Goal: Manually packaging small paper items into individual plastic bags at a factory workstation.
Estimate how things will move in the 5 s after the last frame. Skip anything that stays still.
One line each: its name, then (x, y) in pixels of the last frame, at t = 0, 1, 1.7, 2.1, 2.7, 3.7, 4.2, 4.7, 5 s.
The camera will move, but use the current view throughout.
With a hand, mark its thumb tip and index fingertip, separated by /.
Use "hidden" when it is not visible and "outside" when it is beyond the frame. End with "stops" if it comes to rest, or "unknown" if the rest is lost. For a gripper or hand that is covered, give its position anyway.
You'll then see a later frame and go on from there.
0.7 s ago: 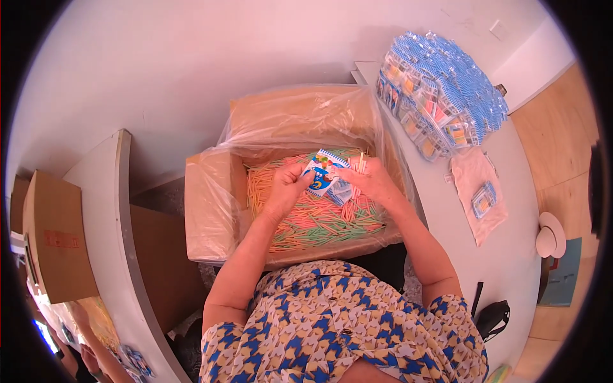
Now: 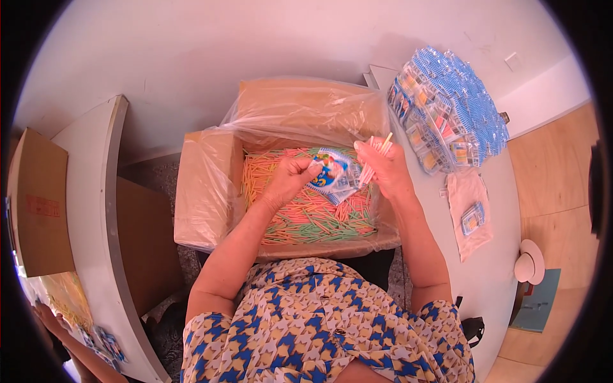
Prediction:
small plastic bag with blue cartoon print: (330, 169) (332, 175) (336, 175) (337, 171) (331, 172) (476, 220) (471, 222) stops
bunch of pink sticks: (374, 160) (359, 187) (360, 153) (359, 153) hidden hidden hidden hidden hidden
stack of empty printed plastic bags: (339, 189) (339, 189) (339, 189) (339, 189) (339, 189) (352, 182) (348, 182) (353, 182) (353, 183)
left hand: (320, 169)/(325, 172) (320, 180)/(323, 177) (326, 179)/(329, 174) (324, 175)/(327, 171) (322, 173)/(328, 173) (330, 188)/(330, 176) (338, 179)/(339, 168) (339, 169)/(340, 165) (348, 161)/(348, 163)
right hand: (359, 147)/(364, 160) (341, 185)/(343, 189) (342, 145)/(350, 160) (340, 147)/(348, 158) (331, 166)/(340, 148) (480, 215)/(491, 210) (447, 207)/(451, 200) (379, 178)/(381, 167) (363, 164)/(364, 158)

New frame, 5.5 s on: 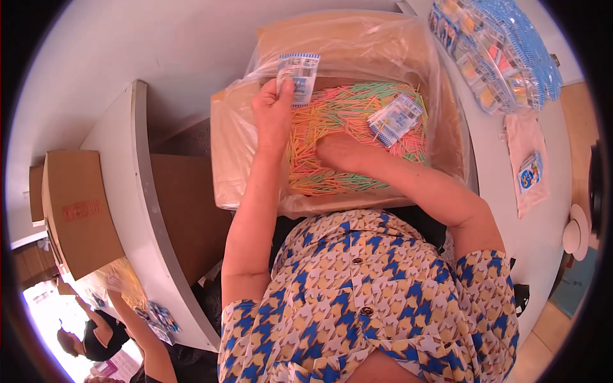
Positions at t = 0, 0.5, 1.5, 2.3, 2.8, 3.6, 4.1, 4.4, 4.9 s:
small plastic bag with blue striped edge and barcode: (298, 79) (281, 72) (278, 73) (349, 116) (353, 121) (357, 139) (371, 143) (365, 155) (364, 157)
bunch of yellow sticks: hidden hidden (327, 100) (344, 82) (347, 88) (376, 97) (367, 106) (382, 109) (384, 120)
left hand: (290, 80)/(299, 82) (273, 77)/(278, 73) (271, 78)/(278, 74) (341, 113)/(349, 109) (345, 113)/(350, 103) (354, 139)/(362, 134) (366, 138)/(370, 136) (363, 149)/(360, 148) (362, 154)/(367, 152)
right hand: (327, 160)/(331, 159) (297, 151)/(286, 147) (321, 97)/(319, 100) (333, 79)/(322, 77) (331, 89)/(332, 92) (366, 79)/(372, 91) (350, 106)/(359, 101) (372, 95)/(381, 98) (378, 102)/(385, 108)

